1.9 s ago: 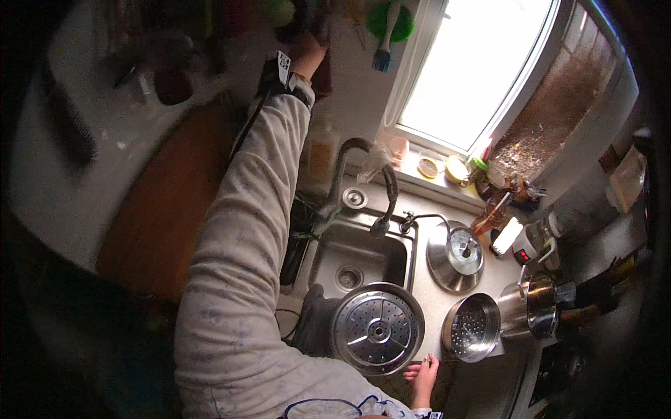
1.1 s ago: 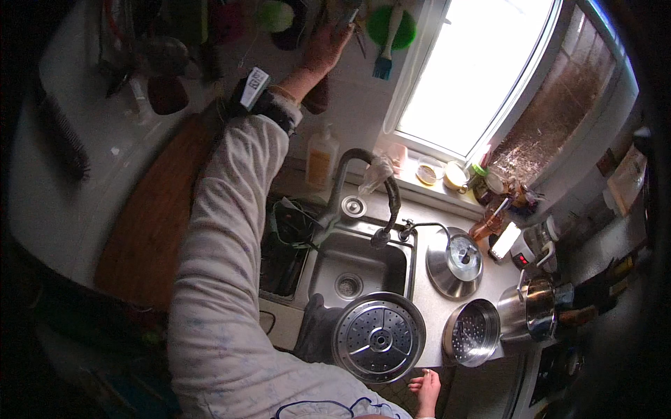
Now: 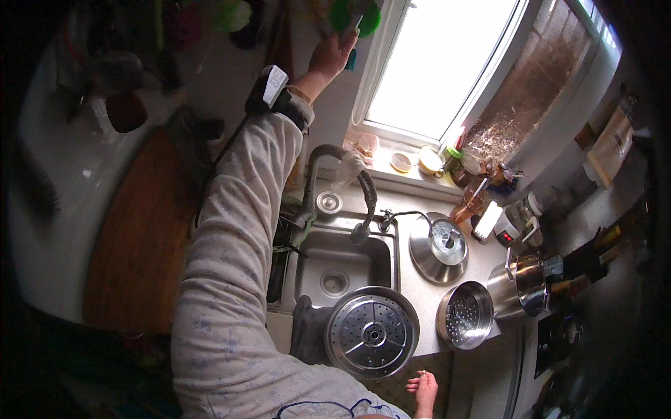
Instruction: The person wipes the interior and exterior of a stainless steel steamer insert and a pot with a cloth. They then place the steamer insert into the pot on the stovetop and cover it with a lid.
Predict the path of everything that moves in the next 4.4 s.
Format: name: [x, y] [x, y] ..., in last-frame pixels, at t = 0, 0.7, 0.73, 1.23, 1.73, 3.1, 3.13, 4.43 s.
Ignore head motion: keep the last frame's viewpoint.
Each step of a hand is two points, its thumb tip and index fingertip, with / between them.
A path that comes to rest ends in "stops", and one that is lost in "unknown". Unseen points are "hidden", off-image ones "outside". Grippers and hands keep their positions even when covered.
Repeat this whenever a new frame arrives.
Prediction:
dark red ribbed cloth: [280, 50] [280, 50] [280, 50] [255, 68] [267, 68] [392, 417] [382, 418] [523, 266]
left hand: [356, 36]/[346, 39] [281, 18]/[267, 15] [282, 19]/[267, 15] [285, 13]/outside outside [494, 411]/[516, 394] [504, 414]/[524, 401] [499, 241]/[486, 248]
right hand: [425, 373]/[419, 373] [423, 376]/[417, 373] [423, 375]/[417, 373] [421, 372]/[415, 370] [419, 376]/[414, 373] [419, 394]/[442, 361] [429, 403]/[446, 372] [536, 270]/[532, 267]

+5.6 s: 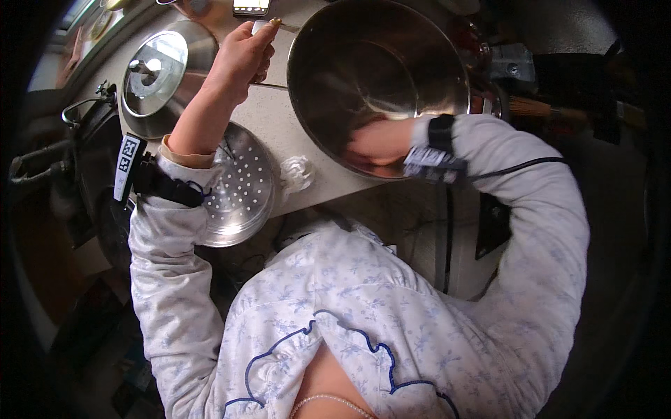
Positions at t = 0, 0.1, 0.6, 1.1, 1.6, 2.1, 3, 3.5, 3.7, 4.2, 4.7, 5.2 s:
dark red ribbed cloth: [362, 157] [327, 106] [336, 59] [299, 37] [429, 143] [375, 67] [392, 109] [363, 140] [360, 102] [403, 100] [338, 62] [428, 190]
large stainless steel pot: [377, 89] [377, 91] [368, 94] [367, 107] [372, 111] [354, 128] [362, 131] [370, 132] stops
left hand: [278, 23]/[269, 40] [278, 23]/[270, 39] [272, 26]/[263, 43] [266, 22]/[259, 37] [280, 25]/[267, 43] [279, 27]/[271, 41] [283, 25]/[274, 39] [298, 21]/[286, 39] [298, 22]/[288, 36] [301, 22]/[289, 39] [297, 30]/[300, 32] [300, 30]/[293, 41]
right hand: [360, 142]/[353, 138] [337, 124]/[331, 122] [334, 85]/[334, 83] [274, 46]/[272, 63] [444, 160]/[441, 154] [412, 86]/[412, 76] [397, 135]/[394, 132] [368, 155]/[362, 146] [358, 130]/[350, 113] [391, 133]/[382, 120] [351, 46]/[344, 42] [451, 193]/[443, 187]

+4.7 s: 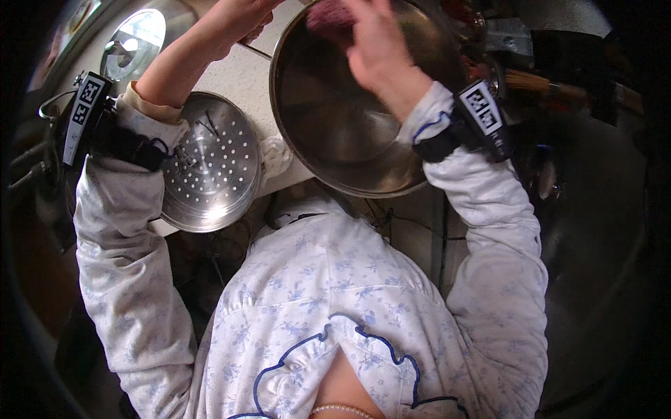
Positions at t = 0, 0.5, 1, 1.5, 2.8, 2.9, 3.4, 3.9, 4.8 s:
dark red ribbed cloth: [330, 20] [435, 162] [422, 48] [474, 178] [635, 266] hidden hidden [580, 279] [589, 373]
large stainless steel pot: [367, 100] [368, 94] [360, 102] [368, 96] [509, 169] [557, 174] [446, 93] [408, 34] [419, 34]
left hand: outside outside/[279, 4] outside/[263, 4] outside/[253, 8] [422, 271]/[432, 236] [433, 253]/[427, 237] [315, 60]/[339, 87] [218, 37]/[276, 9] [265, 91]/[306, 65]
right hand: [344, 2]/outside [457, 162]/[447, 155] [440, 72]/[436, 62] [488, 157]/[477, 146] unknown

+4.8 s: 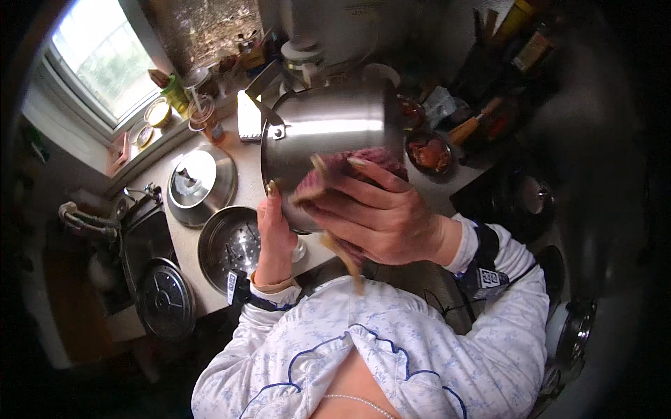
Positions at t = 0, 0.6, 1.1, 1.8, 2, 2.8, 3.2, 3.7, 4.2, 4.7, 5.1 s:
dark red ribbed cloth: [351, 183] [400, 241] hidden hidden hidden [382, 220] [396, 171] [390, 167] stops
large stainless steel pot: [333, 147] [318, 181] [364, 150] [347, 195] [344, 194] [327, 172] [320, 174] [323, 176] [338, 189] [345, 187] [345, 187]
left hand: [270, 193]/[287, 180] [252, 211]/[250, 190] [352, 224]/[338, 228] [357, 256]/[346, 254] [356, 251]/[346, 249] [368, 223]/[360, 220] [349, 219]/[345, 219] [344, 226]/[340, 215] [369, 228]/[376, 209] unknown
right hand: [347, 221]/[329, 200] [403, 187]/[382, 186] [448, 173]/[419, 161] [415, 187]/[400, 186] [410, 186]/[396, 186] [393, 202]/[380, 202] [409, 168]/[399, 164] [407, 261]/[402, 257] [437, 341]/[432, 337] [458, 358]/[453, 355] [463, 355]/[459, 352]

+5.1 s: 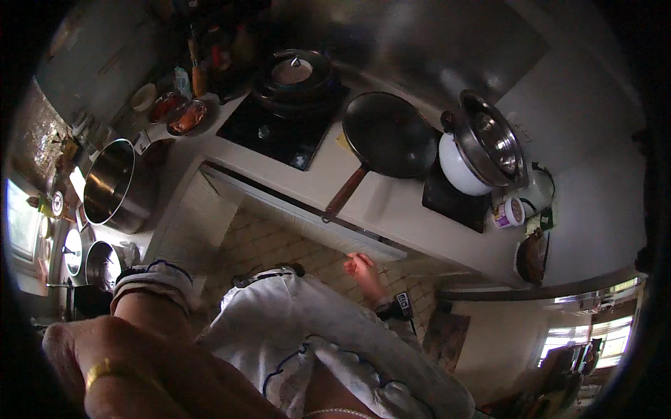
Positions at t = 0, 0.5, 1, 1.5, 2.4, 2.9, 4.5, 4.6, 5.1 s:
black wok with wooden handle: [389, 134] [389, 134] [389, 134] [389, 134] [390, 133] [388, 131] [370, 404] [367, 399] [361, 394]
right hand: [357, 256]/[351, 256] [352, 248]/[347, 248] [352, 229]/[347, 229] [371, 208]/[364, 207] [349, 174]/[347, 179] [357, 187]/[361, 189] [327, 394]/[328, 395] [330, 388]/[330, 389] [326, 383]/[327, 385]

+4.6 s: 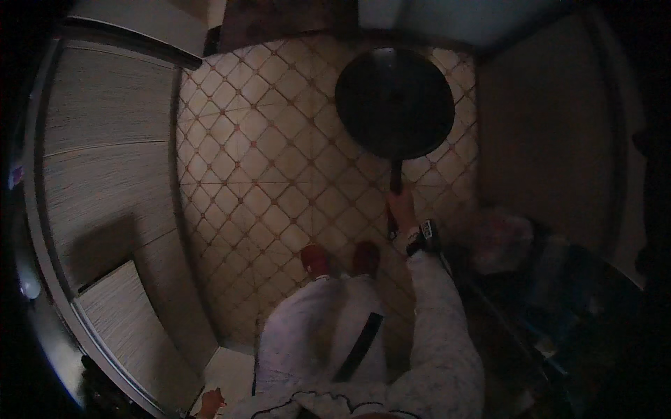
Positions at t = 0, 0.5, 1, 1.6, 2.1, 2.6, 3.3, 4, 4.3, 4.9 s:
left hand: [225, 394]/[220, 391] [232, 396]/[227, 393] [287, 404]/[295, 406] outside outside outside [138, 414]/[133, 417] [110, 394]/[111, 401] outside outside
right hand: [385, 191]/[392, 182] [388, 183]/[394, 175] [382, 169]/[380, 160] [180, 276]/[181, 270] [146, 376]/[150, 371] [99, 385]/[99, 383] [69, 362]/[70, 354] [68, 349]/[68, 345] [98, 407]/[100, 406] outside

